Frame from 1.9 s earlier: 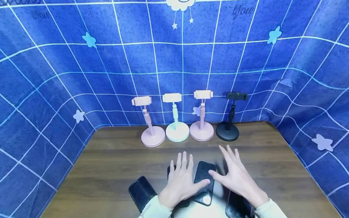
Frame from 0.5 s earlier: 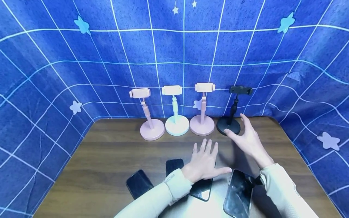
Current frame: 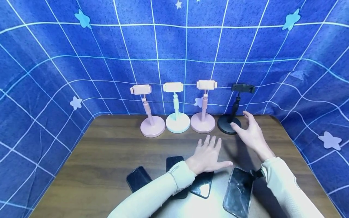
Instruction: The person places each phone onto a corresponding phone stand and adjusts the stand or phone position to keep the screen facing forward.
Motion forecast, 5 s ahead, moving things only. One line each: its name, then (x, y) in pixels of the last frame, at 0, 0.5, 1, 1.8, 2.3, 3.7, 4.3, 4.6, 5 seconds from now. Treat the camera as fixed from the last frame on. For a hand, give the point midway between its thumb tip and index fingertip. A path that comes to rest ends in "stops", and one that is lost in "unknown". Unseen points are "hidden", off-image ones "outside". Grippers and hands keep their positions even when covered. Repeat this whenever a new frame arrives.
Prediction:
black phone stand: (235, 108) (235, 108) (235, 108) (235, 109) (236, 109) (236, 115) (237, 117) (237, 118) (238, 122)
right hand: (234, 116) (236, 113) (237, 106) (232, 99) (232, 105) (234, 110) (234, 112) (234, 113) (235, 117)

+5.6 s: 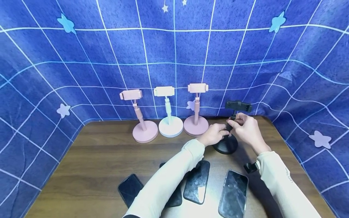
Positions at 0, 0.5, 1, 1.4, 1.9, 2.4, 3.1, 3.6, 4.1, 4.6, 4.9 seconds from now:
black phone stand: (231, 126) (230, 127) (231, 129) (231, 130) (231, 131) (231, 131) (231, 132) (231, 133) (231, 134) stops
left hand: (226, 132) (226, 134) (227, 136) (227, 137) (227, 138) (224, 143) (224, 144) (224, 145) (224, 147) stops
right hand: (227, 122) (227, 123) (226, 125) (224, 127) (224, 126) (224, 127) (225, 129) (224, 128) (224, 129) stops

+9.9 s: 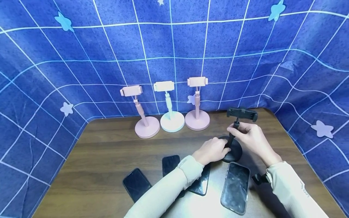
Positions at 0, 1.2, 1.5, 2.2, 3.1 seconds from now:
left hand: (224, 149) (223, 155) (223, 161) (223, 172) (228, 181)
right hand: (226, 129) (225, 131) (227, 137) (231, 145) (244, 153)

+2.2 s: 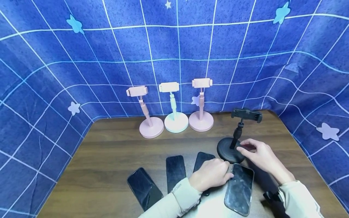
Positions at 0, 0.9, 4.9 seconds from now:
left hand: (227, 173) (232, 182) (227, 193)
right hand: (235, 146) (248, 154) unknown

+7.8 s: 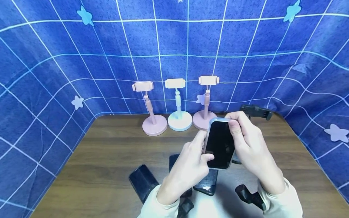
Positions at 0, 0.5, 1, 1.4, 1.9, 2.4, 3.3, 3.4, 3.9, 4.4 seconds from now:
smartphone in a clear case: (220, 144) (219, 143) (217, 138) (203, 126) (204, 127) (206, 127) (207, 126) (206, 126) (207, 126) (209, 128)
left hand: (208, 149) (207, 148) (203, 144) (195, 133) (194, 133) (195, 131) (194, 129) (194, 128) (194, 131) (197, 132)
right hand: (225, 121) (224, 118) (222, 120) (211, 137) (213, 140) (213, 140) (213, 138) stops

